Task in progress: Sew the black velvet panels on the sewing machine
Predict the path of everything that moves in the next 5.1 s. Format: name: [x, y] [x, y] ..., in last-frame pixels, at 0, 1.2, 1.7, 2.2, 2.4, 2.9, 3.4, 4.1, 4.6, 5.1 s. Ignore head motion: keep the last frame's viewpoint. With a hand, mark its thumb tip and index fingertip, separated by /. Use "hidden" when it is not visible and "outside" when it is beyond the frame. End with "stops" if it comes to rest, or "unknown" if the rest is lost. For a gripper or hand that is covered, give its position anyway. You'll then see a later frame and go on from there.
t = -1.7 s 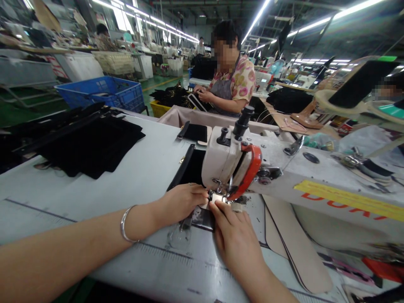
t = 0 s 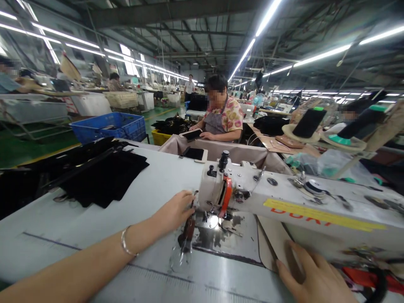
beige rounded strip: [279, 248] hidden [202, 285] [203, 279] [202, 277] [202, 262] [203, 279] [212, 280] [213, 277] [213, 276]
black velvet panel: [106, 177] [106, 177] [106, 177] [106, 177] [106, 177] [109, 205] [116, 260] [178, 279] [179, 276] [180, 280]
left hand: [194, 212]/[199, 205] [203, 259]/[218, 249] [197, 243]/[206, 236] [198, 238]/[206, 225] [199, 239]/[208, 225] unknown

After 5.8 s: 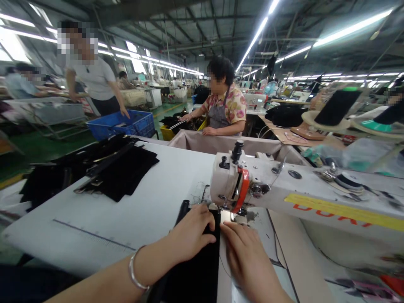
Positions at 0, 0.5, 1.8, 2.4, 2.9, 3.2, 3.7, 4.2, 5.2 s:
beige rounded strip: [224, 263] [222, 273] [223, 263] [225, 257] [224, 250] [225, 244] [225, 241] [225, 228] [223, 214]
black velvet panel: [193, 265] [193, 264] [190, 258] [199, 257] [196, 251] [198, 234] [198, 231] [200, 213] [202, 186]
left hand: [216, 241]/[214, 234] [184, 247]/[186, 248] [167, 211]/[171, 205] [199, 273]/[215, 266] [213, 230]/[220, 219] [208, 279]/[217, 266] [201, 288]/[219, 288] [202, 255]/[218, 257] [215, 214]/[220, 217]
right hand: [234, 246]/[221, 226] [232, 266]/[223, 239] [231, 289]/[214, 269] [233, 294]/[215, 271] [231, 281]/[216, 256] [229, 280]/[218, 256] [229, 281]/[218, 260] [229, 266]/[217, 247] [226, 234]/[220, 217]

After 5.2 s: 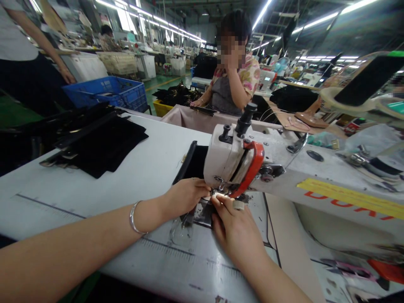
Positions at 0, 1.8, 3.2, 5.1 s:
beige rounded strip: [292, 248] [210, 250] [202, 235] [215, 253]
black velvet panel: [104, 144] [104, 144] [98, 144] [180, 247]
left hand: [207, 195]/[212, 199] [202, 225]/[208, 214] [115, 140]/[120, 143] [206, 193]/[207, 192]

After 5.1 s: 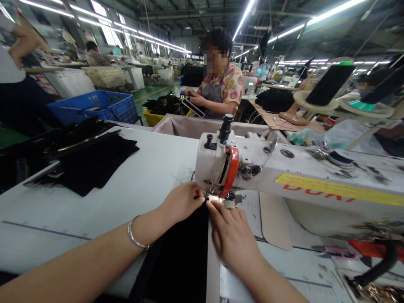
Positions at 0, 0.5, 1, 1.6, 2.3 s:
beige rounded strip: [213, 254] [212, 254] [212, 254] [209, 226] [211, 202]
black velvet panel: [180, 254] [179, 255] [181, 240] [184, 205] [186, 174]
left hand: [201, 197]/[203, 196] [202, 219]/[207, 209] [190, 302]/[209, 278] [186, 250]/[203, 248] [200, 204]/[207, 205]

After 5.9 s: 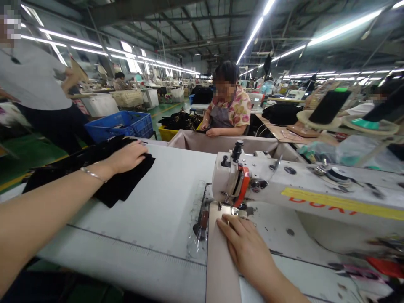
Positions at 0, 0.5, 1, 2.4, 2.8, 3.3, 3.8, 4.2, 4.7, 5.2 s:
beige rounded strip: [221, 257] [222, 267] [226, 266] [229, 262] [228, 255] [224, 243] [223, 220] [223, 212] stops
black velvet panel: [123, 173] [182, 268] [192, 266] [198, 260] [201, 244] [201, 222] [202, 200] [202, 185] [202, 183] [202, 182]
left hand: [140, 153]/[142, 152] [201, 211]/[206, 208] [214, 213]/[215, 214] [215, 230]/[223, 225] [211, 247]/[224, 239] [204, 270]/[221, 263] [209, 235]/[220, 233] [215, 212]/[220, 215] [215, 208]/[220, 212] [215, 206]/[219, 212]
right hand: [232, 238]/[219, 222] [229, 237]/[218, 220] [230, 238]/[221, 215] [231, 237]/[223, 217] [232, 236]/[223, 217] [232, 237]/[222, 218] [232, 237]/[222, 218] [231, 235]/[222, 216] stops

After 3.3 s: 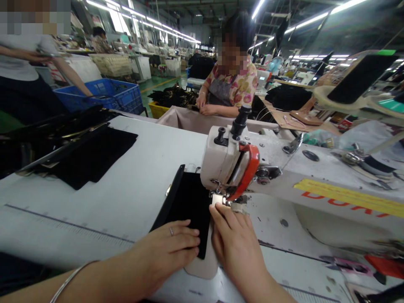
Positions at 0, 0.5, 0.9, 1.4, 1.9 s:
beige rounded strip: [210, 236] [211, 210] [212, 200] stops
black velvet panel: [186, 210] [189, 186] [190, 169] [190, 167] [191, 165]
left hand: [184, 264]/[204, 256] [194, 224]/[207, 222] [203, 200]/[209, 202] [204, 195]/[209, 199] [204, 193]/[208, 199]

